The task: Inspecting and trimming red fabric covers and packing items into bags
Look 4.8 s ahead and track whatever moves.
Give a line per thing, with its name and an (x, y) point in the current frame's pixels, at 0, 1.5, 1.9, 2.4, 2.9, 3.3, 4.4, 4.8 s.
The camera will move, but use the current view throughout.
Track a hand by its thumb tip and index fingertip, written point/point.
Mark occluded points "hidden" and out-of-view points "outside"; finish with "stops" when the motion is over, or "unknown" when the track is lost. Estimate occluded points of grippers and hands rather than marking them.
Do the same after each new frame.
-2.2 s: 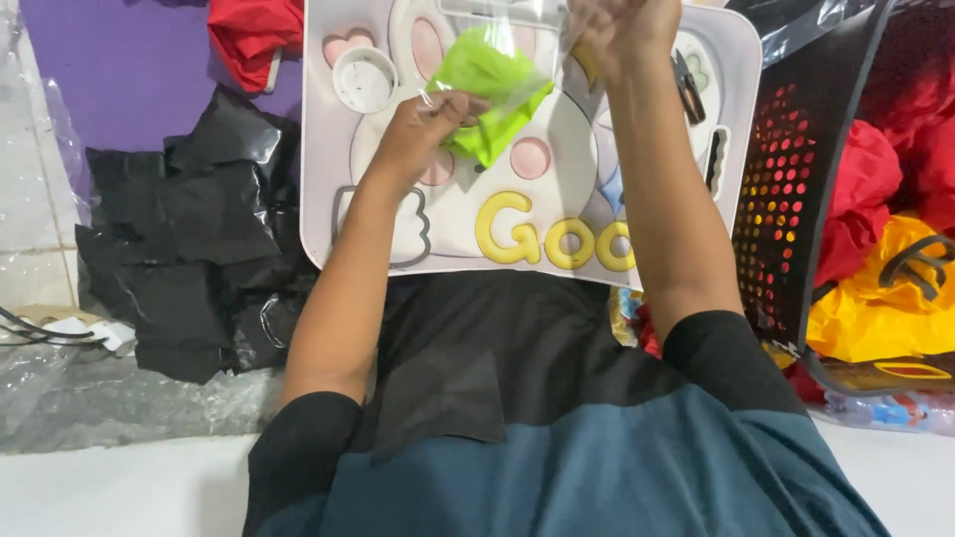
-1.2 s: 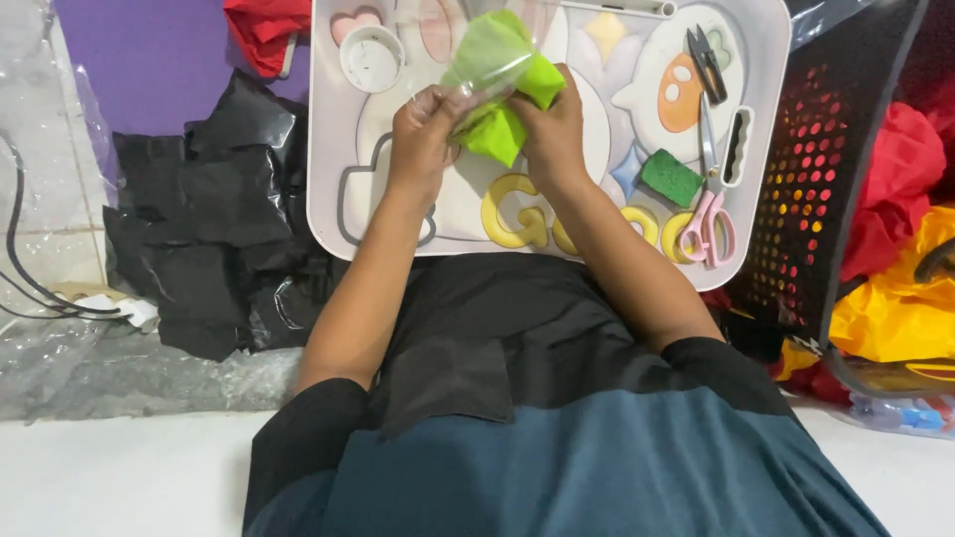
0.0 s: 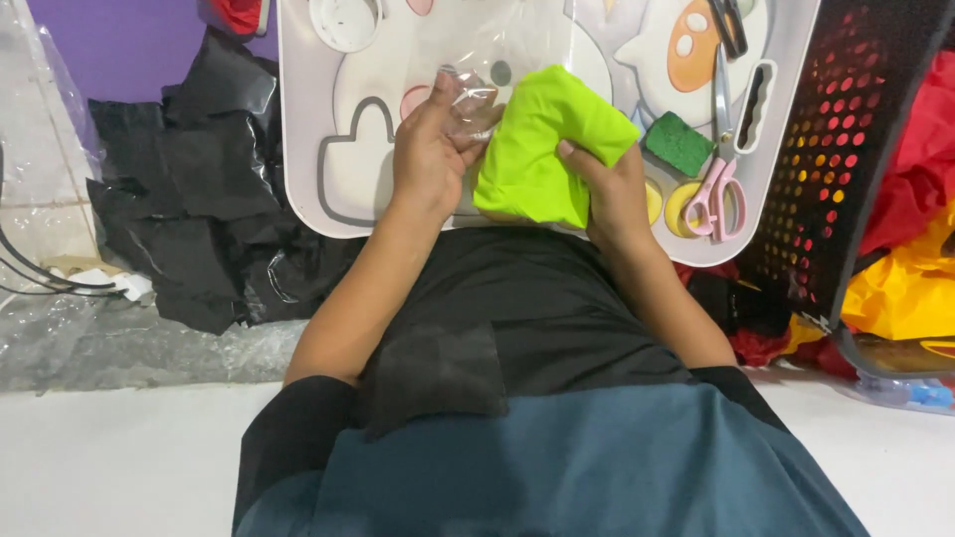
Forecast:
lime green fabric cover: (549, 146) (525, 153) (506, 185) (501, 192) (523, 150) (516, 166) (520, 150) (518, 162)
clear plastic bag: (485, 57) (475, 61) (470, 72) (480, 70) (470, 68) (471, 63) (491, 71) (480, 76)
left hand: (439, 83)/(471, 83) (450, 111)/(444, 96) (432, 97)/(446, 104) (403, 92)/(439, 106) (439, 114)/(451, 114) (431, 122)/(453, 121) (469, 137)/(472, 92) (450, 119)/(471, 112)
right hand: (568, 154)/(573, 123) (542, 154)/(534, 141) (524, 180)/(510, 165) (519, 185)/(506, 168) (541, 154)/(533, 133) (533, 164)/(519, 152) (541, 152)/(538, 137) (532, 160)/(533, 137)

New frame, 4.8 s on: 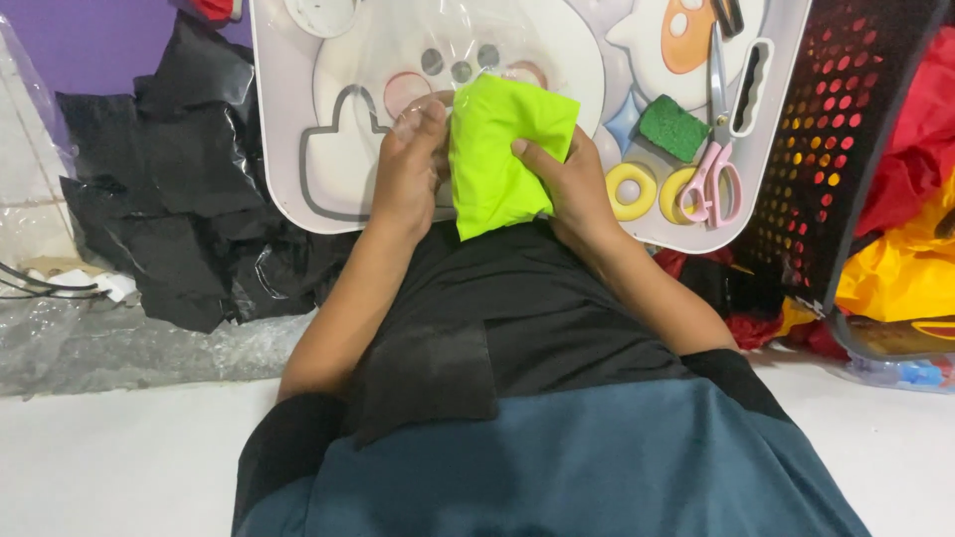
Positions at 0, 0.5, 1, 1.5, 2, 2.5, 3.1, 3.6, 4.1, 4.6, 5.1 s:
lime green fabric cover: (507, 152) (498, 163) (505, 130) (519, 94) (563, 32) (547, 59) (542, 44) (552, 23) (542, 14) (529, 6) (537, 9)
clear plastic bag: (466, 63) (469, 71) (476, 77) (502, 60) (553, 27) (540, 47) (544, 54) (559, 57) (553, 55) (537, 35) (548, 52)
left hand: (435, 109)/(458, 100) (422, 108)/(459, 102) (467, 152)/(461, 104) (473, 124)/(460, 76) (529, 114)/(521, 84) (526, 94)/outside (522, 135)/(509, 80) (543, 172)/(538, 78) (526, 149)/(508, 73) (625, 181)/(669, 112) (486, 84)/(452, 12)
right hand: (521, 150)/(523, 126) (514, 160)/(514, 136) (525, 141)/(531, 108) (532, 119)/(531, 104) (576, 70)/(578, 44) (561, 93)/(586, 65) (569, 108)/(582, 69) (593, 125)/(595, 93) (596, 117)/(598, 145) (594, 143)/(587, 85) (577, 88)/(594, 110)

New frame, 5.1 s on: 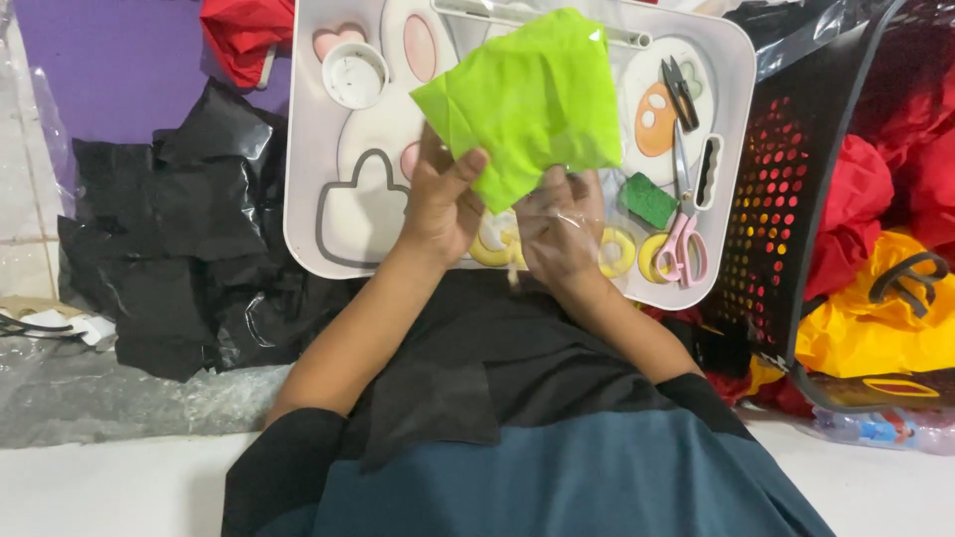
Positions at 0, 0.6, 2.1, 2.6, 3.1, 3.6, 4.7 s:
lime green fabric cover: (525, 104) (541, 111) (484, 138) (500, 173) (491, 175) (503, 175) (500, 176)
clear plastic bag: (534, 137) (556, 146) (493, 111) (501, 141) (490, 135) (493, 136) (492, 149)
left hand: (483, 160)/(455, 102) (404, 195)/(436, 101) (447, 160)/(424, 150) (425, 204)/(404, 157) (490, 189)/(487, 127) (489, 192)/(488, 134) (485, 195)/(486, 135)
right hand: (557, 166)/(572, 185) (560, 160)/(578, 131) (501, 171)/(548, 123) (540, 198)/(579, 152) (490, 196)/(504, 141) (526, 168)/(536, 125) (526, 143)/(540, 86)

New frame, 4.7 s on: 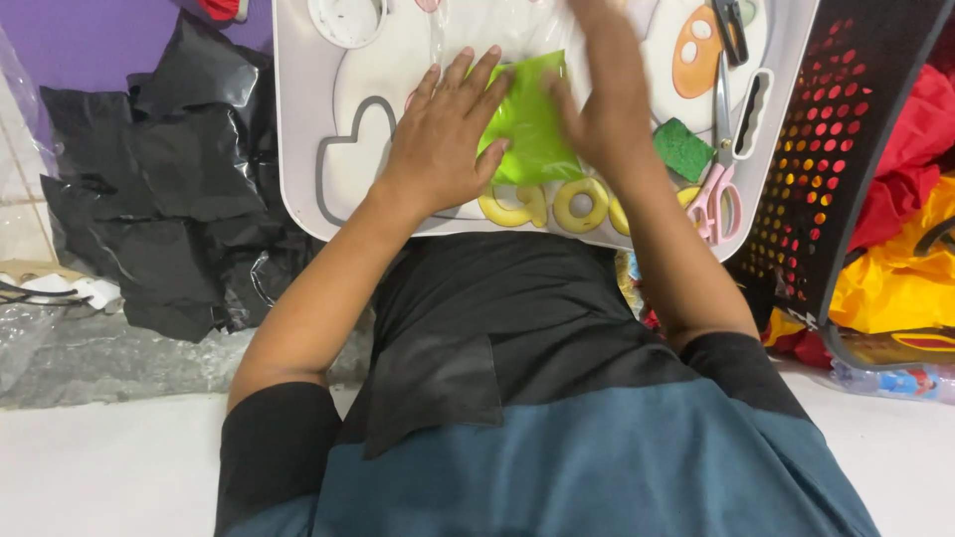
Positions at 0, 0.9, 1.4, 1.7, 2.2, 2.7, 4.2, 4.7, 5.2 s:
lime green fabric cover: (519, 119) (504, 123) (506, 118) (509, 120) (513, 124) (520, 129) (527, 58) (523, 60) (531, 46)
clear plastic bag: (510, 87) (507, 89) (511, 84) (513, 83) (514, 86) (524, 86) (529, 55) (523, 56) (531, 43)
right hand: (551, 80)/(573, 6) (504, 171)/(505, 103) (503, 165)/(508, 96) (506, 169)/(512, 99) (516, 168)/(533, 91) (571, 183)/(550, 123) (573, 89)/(622, 30) (516, 72)/outside (518, 71)/outside

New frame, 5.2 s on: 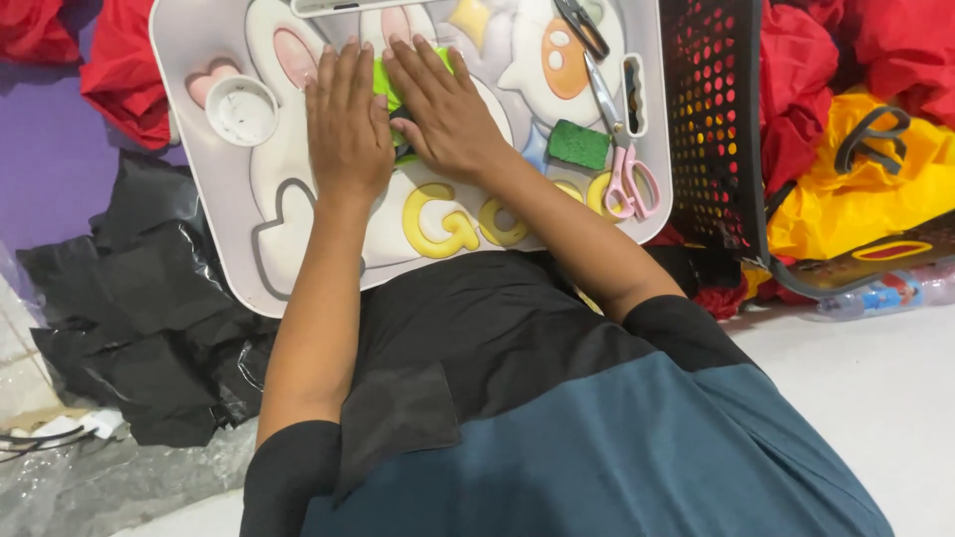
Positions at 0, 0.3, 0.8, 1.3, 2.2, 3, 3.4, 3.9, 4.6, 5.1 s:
right hand: (393, 122)/(389, 57) (395, 123)/(389, 58) (396, 122)/(388, 60) (395, 121)/(387, 59) (370, 101)/(362, 25) (364, 106)/(366, 29) (366, 107)/(368, 30) (375, 113)/(361, 44) (371, 121)/(368, 48) (373, 120)/(370, 46)

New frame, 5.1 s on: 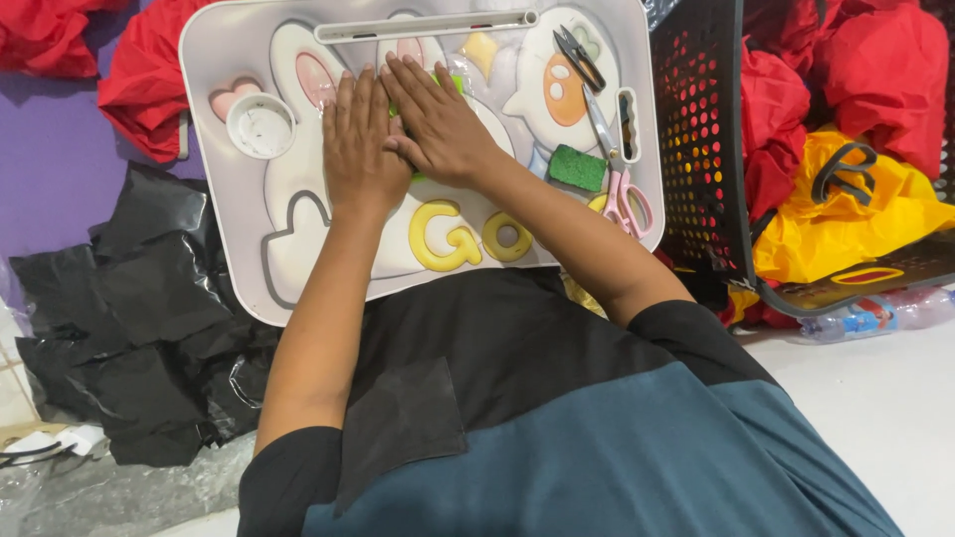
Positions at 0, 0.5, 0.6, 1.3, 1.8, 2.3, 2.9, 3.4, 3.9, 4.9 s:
lime green fabric cover: (406, 125) (411, 113) (415, 120) (431, 101) (431, 101) (431, 101) (431, 101) (418, 138) (418, 139) (433, 164)
clear plastic bag: (409, 121) (415, 110) (418, 118) (437, 102) (437, 102) (437, 102) (437, 102) (421, 135) (417, 143) (431, 165)
black plastic mailer bag: hidden hidden hidden outside outside outside (350, 73) (273, 166) (206, 182) (278, 180)
left hand: (395, 121)/(375, 75) (394, 116)/(375, 66) (394, 116)/(377, 66) (398, 133)/(394, 81) (398, 125)/(392, 74) (328, 111)/(345, 67) (310, 167)/(339, 128) (286, 242)/(268, 217) (197, 221)/(222, 208) (282, 228)/(233, 184)
right hand: (386, 139)/(387, 73) (390, 124)/(380, 61) (424, 92)/(416, 22) outside unknown

